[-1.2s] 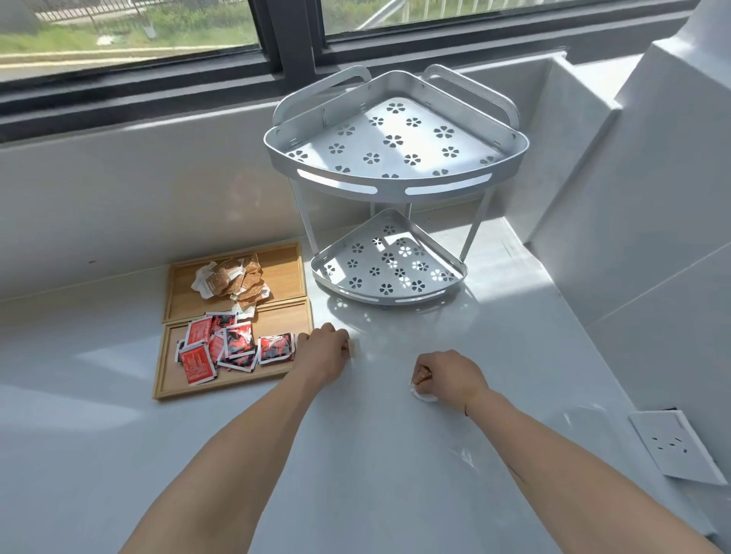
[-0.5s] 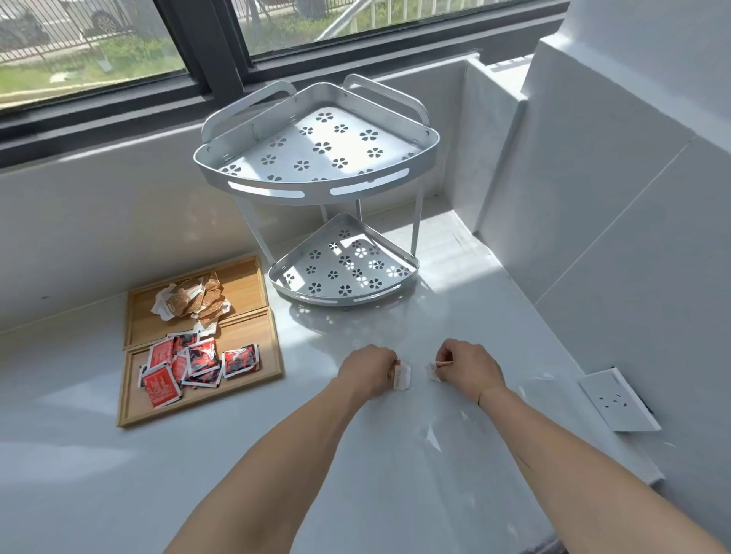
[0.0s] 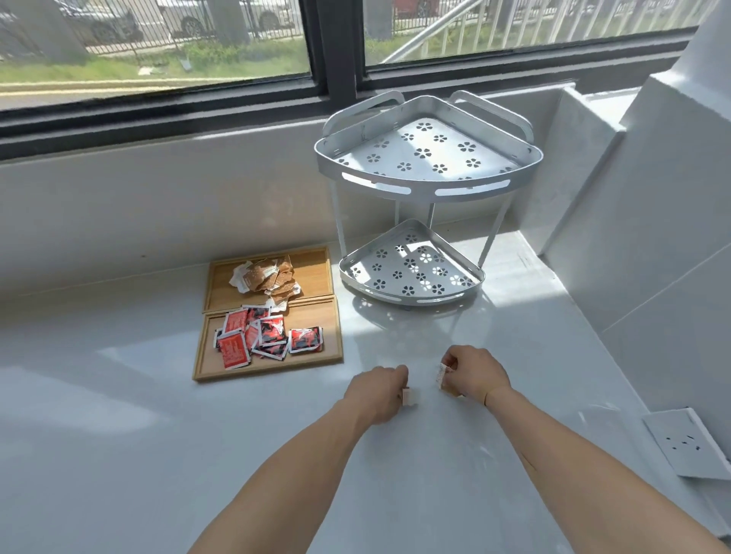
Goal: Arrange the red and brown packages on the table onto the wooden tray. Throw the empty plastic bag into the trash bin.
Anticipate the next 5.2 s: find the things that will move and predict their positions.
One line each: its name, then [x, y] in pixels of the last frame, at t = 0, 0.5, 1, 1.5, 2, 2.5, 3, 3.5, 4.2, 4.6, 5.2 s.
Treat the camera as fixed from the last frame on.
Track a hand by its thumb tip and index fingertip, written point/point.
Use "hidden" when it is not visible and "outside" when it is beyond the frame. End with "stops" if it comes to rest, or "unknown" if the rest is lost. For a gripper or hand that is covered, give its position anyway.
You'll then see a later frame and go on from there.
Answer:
brown and white packet: [409, 396] [275, 380] [202, 309] [228, 289] [234, 287] [234, 287] [234, 287] hidden hidden hidden hidden
brown and white packet: [443, 376] [332, 363] [308, 298] [304, 280] stops
left hand: [392, 391]/[391, 383] [268, 384]/[274, 378] [201, 317]/[194, 311] [226, 292]/[227, 288] [228, 295]/[224, 275] [211, 325]/[206, 305] [139, 392]/[152, 355] [239, 501]/[270, 440] [540, 496]/[563, 483] [521, 465]/[540, 441] [521, 455]/[548, 440]
right hand: [451, 383]/[439, 374] [345, 370]/[337, 365] [318, 303]/[311, 294] [311, 270]/[304, 270] [310, 271]/[305, 265] [280, 310]/[293, 308] [260, 384]/[267, 369] outside/[461, 490] outside outside/[683, 538] [642, 531]/[659, 505]

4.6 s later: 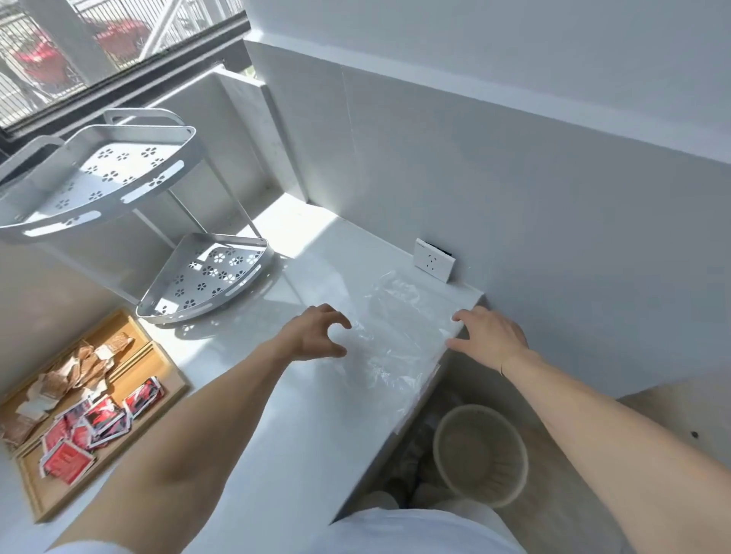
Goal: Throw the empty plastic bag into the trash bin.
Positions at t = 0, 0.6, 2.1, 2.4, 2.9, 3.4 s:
clear plastic bag: [386, 375] [386, 375] [479, 483] [466, 473] [460, 459] [459, 457]
clear plastic bag: [411, 306] [411, 306] [554, 487] [522, 489] [487, 470] [485, 469]
left hand: [344, 350]/[352, 325] [353, 345]/[365, 321] [466, 442]/[461, 445] [455, 447]/[452, 446] [465, 448]/[460, 441] [467, 455]/[459, 443]
right hand: [445, 340]/[453, 316] [438, 330]/[440, 308] [584, 502]/[582, 466] [541, 494]/[537, 466] [496, 474]/[499, 460] [495, 471]/[500, 466]

